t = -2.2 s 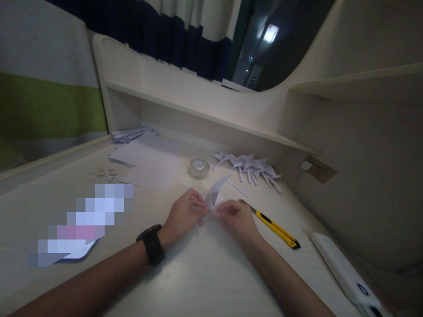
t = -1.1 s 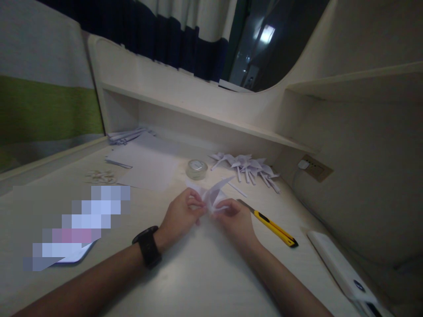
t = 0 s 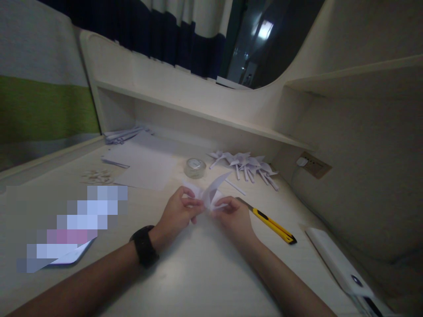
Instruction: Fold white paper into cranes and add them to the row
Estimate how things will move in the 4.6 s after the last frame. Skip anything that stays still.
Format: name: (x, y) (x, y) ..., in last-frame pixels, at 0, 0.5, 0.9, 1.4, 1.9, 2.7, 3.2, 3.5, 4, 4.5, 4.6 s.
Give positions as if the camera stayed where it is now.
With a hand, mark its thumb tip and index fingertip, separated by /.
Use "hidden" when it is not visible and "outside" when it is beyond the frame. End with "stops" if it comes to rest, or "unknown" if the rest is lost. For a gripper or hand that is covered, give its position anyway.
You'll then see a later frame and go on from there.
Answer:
left hand: (208, 206)/(194, 199) (210, 210)/(195, 200) (212, 209)/(197, 201) (191, 197)/(188, 184) (207, 199)/(209, 193) (197, 191)/(188, 183) (204, 207)/(202, 207) (208, 208)/(207, 212) stops
right hand: (210, 213)/(216, 207) (209, 212)/(218, 203) (211, 210)/(218, 201) (224, 203)/(224, 197) (222, 200)/(218, 198) (219, 209)/(215, 204) (215, 208)/(214, 197) (214, 207)/(211, 203) stops

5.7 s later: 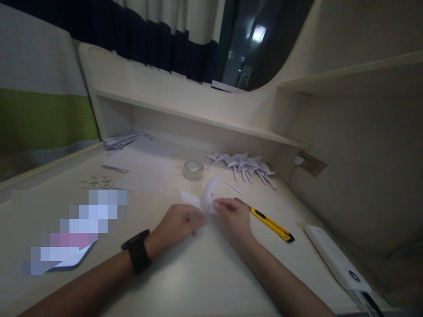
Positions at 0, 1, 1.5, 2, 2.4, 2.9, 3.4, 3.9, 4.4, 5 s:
white folding paper: (206, 200) (203, 203) (203, 228) (204, 239) (207, 241) (205, 241) (209, 242) (206, 233) (204, 233) (217, 240)
left hand: (205, 220)/(206, 223) (186, 222)/(187, 208) (175, 223)/(182, 220) (200, 222)/(199, 219) (207, 229)/(203, 220) (202, 226)/(197, 225) (205, 226)/(200, 234) (205, 222)/(200, 228) (203, 213)/(194, 230) (207, 228)/(208, 225)
right hand: (214, 204)/(214, 202) (218, 203)/(216, 201) (213, 210)/(208, 210) (210, 224)/(206, 220) (215, 228)/(210, 223) (211, 224)/(204, 219) (209, 223)/(203, 226) (211, 221)/(206, 222) (211, 219)/(205, 221) (221, 222)/(214, 227)

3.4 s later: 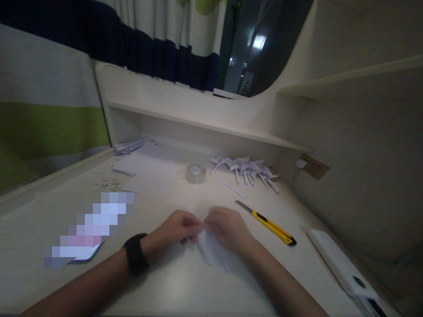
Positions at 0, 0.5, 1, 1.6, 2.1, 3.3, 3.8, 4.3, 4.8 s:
white folding paper: (210, 242) (207, 234) (205, 233) (217, 240) (215, 238) (211, 221) (212, 218) (211, 224) (207, 223)
left hand: (206, 227)/(202, 234) (206, 222)/(202, 228) (204, 214)/(195, 230) (208, 228)/(209, 226) (209, 232)/(208, 237) (208, 221)/(207, 222) (210, 223)/(210, 223) (210, 224)/(210, 224) (208, 230)/(205, 237)
right hand: (210, 224)/(204, 227) (212, 222)/(208, 223) (212, 221)/(206, 222) (221, 223)/(214, 228) (220, 228)/(215, 232) (220, 229)/(214, 231) (218, 229)/(213, 230) (221, 227)/(212, 227) (217, 228)/(212, 227)

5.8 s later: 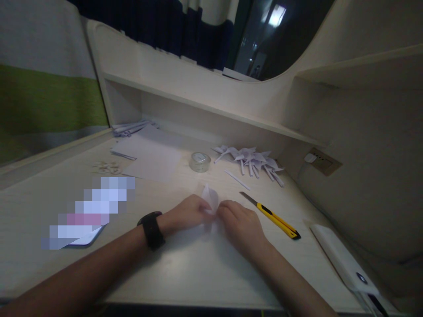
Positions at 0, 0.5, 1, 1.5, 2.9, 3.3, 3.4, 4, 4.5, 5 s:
white folding paper: (211, 210) (210, 209) (209, 214) (210, 214) (203, 212) (200, 215) (199, 216) (198, 216) (203, 215) (204, 215)
left hand: (214, 218)/(211, 225) (213, 218)/(210, 225) (215, 213)/(206, 225) (209, 216)/(204, 225) (199, 191)/(202, 179) (190, 194)/(199, 188) (188, 193)/(197, 192) (188, 192)/(195, 201) (200, 191)/(204, 199) (204, 201)/(209, 196)
right hand: (223, 215)/(219, 216) (221, 217)/(219, 218) (223, 216)/(218, 214) (224, 217)/(217, 214) (223, 225)/(219, 227) (225, 221)/(222, 224) (225, 220)/(223, 222) (225, 218)/(223, 220) (226, 217)/(223, 219) (225, 207)/(223, 209)

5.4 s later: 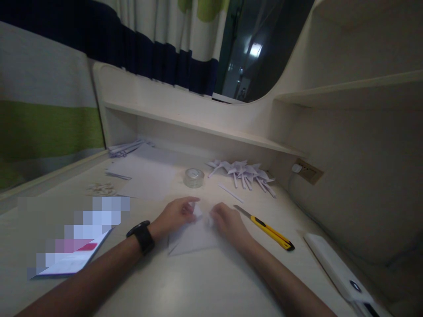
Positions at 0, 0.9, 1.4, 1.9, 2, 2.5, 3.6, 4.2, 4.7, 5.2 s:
white folding paper: (196, 230) (194, 232) (193, 234) (192, 234) (192, 233) (193, 234) (193, 237) stops
left hand: (195, 218)/(199, 202) (200, 215)/(198, 203) (200, 219)/(199, 203) (199, 219)/(198, 203) (199, 219)/(198, 203) (199, 220)/(198, 203) (203, 216)/(198, 213) (204, 221)/(201, 225) (204, 218)/(200, 226) (205, 219)/(203, 223)
right hand: (214, 213)/(212, 215) (209, 216)/(206, 217) (207, 218)/(204, 218) (206, 219)/(204, 220) (206, 219)/(204, 220) (207, 220)/(204, 220) (210, 218)/(208, 219) (213, 216)/(210, 219) stops

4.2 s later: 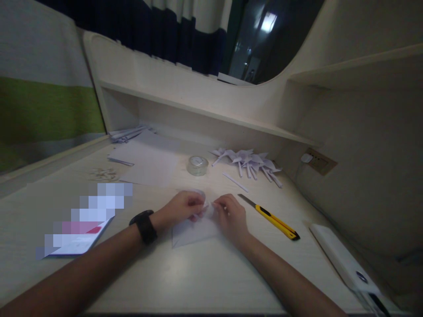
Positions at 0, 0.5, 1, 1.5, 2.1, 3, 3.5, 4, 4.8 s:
left hand: (208, 209)/(205, 212) (208, 206)/(205, 213) (209, 207)/(207, 211) (210, 207)/(209, 213) (165, 252)/(183, 240) (168, 249)/(183, 237) (176, 231)/(178, 232) (199, 210)/(195, 212) (197, 211)/(198, 212)
right hand: (217, 204)/(214, 207) (217, 205)/(215, 207) (218, 204)/(216, 208) (217, 207)/(212, 207) (214, 216)/(207, 214) (216, 207)/(213, 209) (216, 206)/(213, 209) (214, 209)/(211, 211) (212, 214)/(206, 214)

